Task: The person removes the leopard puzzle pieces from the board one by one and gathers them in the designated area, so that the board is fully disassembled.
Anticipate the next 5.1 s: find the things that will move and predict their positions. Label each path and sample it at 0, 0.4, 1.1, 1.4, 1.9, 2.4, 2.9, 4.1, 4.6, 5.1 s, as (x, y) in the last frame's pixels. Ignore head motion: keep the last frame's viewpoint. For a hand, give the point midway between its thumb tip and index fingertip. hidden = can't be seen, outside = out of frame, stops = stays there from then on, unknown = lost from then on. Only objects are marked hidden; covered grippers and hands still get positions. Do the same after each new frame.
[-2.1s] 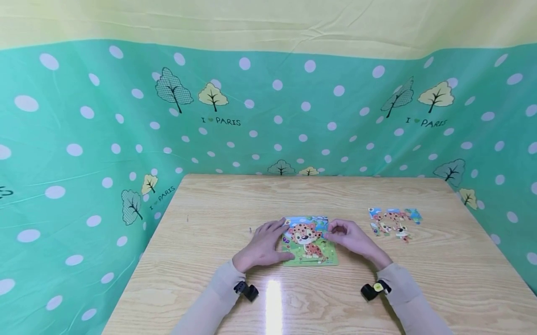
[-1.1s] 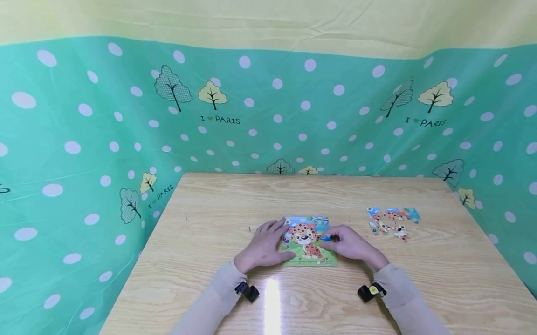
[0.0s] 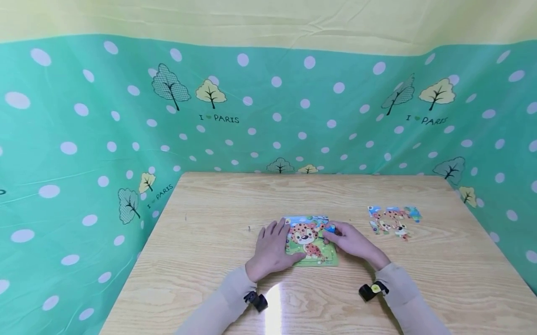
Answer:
blue and green edge puzzle piece: (326, 232) (327, 228) (346, 222) (352, 219) (363, 216) (372, 216) (391, 219) (416, 223) (421, 228) (417, 228)
right hand: (322, 239) (327, 233) (351, 220) (358, 218) (368, 215) (377, 215) (394, 214) (423, 223) (435, 232) (433, 230)

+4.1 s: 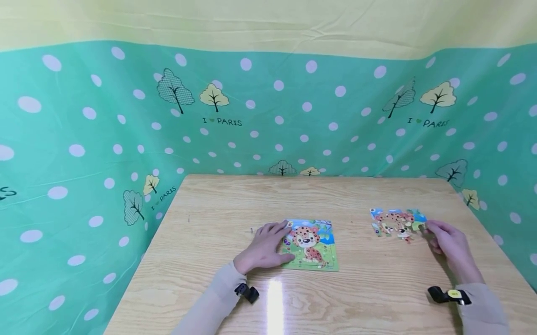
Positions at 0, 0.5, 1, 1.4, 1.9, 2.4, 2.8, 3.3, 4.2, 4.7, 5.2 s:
right hand: (425, 225) (437, 234) (435, 232) (431, 228) (405, 220) (384, 220) (374, 221) (362, 225) (337, 233) (316, 238) (290, 258)

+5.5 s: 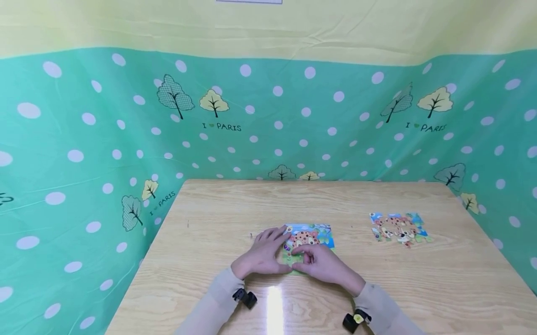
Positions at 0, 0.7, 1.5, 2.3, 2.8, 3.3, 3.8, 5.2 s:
green corner puzzle piece: (293, 261) (294, 259) (294, 258) (295, 257) (296, 260) (304, 260) (312, 259) (333, 254)
right hand: (288, 263) (288, 259) (289, 259) (290, 257) (294, 255) (305, 253) (313, 252) (334, 248)

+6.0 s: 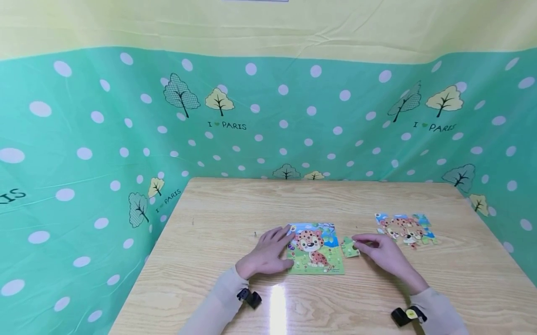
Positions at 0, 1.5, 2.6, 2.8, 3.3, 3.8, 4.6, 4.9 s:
green corner puzzle piece: (350, 248) (385, 248) (395, 252) stops
right hand: (351, 243) (387, 242) (399, 249) (400, 248) (399, 247) (386, 247) (355, 249) (343, 249)

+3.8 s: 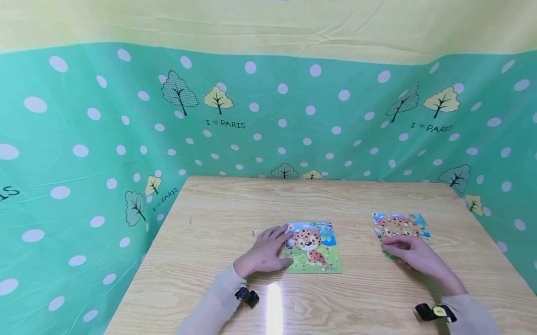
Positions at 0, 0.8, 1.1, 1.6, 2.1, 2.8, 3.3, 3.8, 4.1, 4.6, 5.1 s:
right hand: (383, 246) (352, 249) (341, 248) (319, 248) (309, 248) (301, 260) stops

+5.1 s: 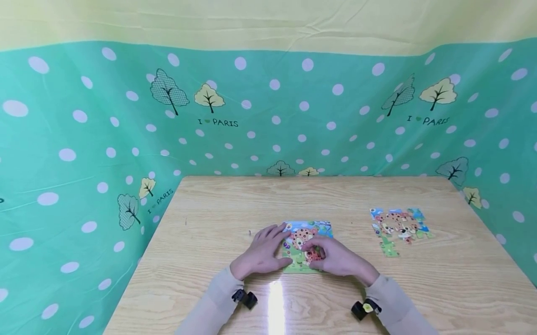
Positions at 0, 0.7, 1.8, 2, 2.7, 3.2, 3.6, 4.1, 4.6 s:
leopard body puzzle piece: (311, 257) (312, 257) (331, 251) (334, 249) (345, 238) (359, 235) (378, 236) (404, 236) (409, 249)
right hand: (302, 260) (302, 265) (325, 251) (332, 245) (350, 238) (367, 235) (386, 235) (411, 235) (421, 247)

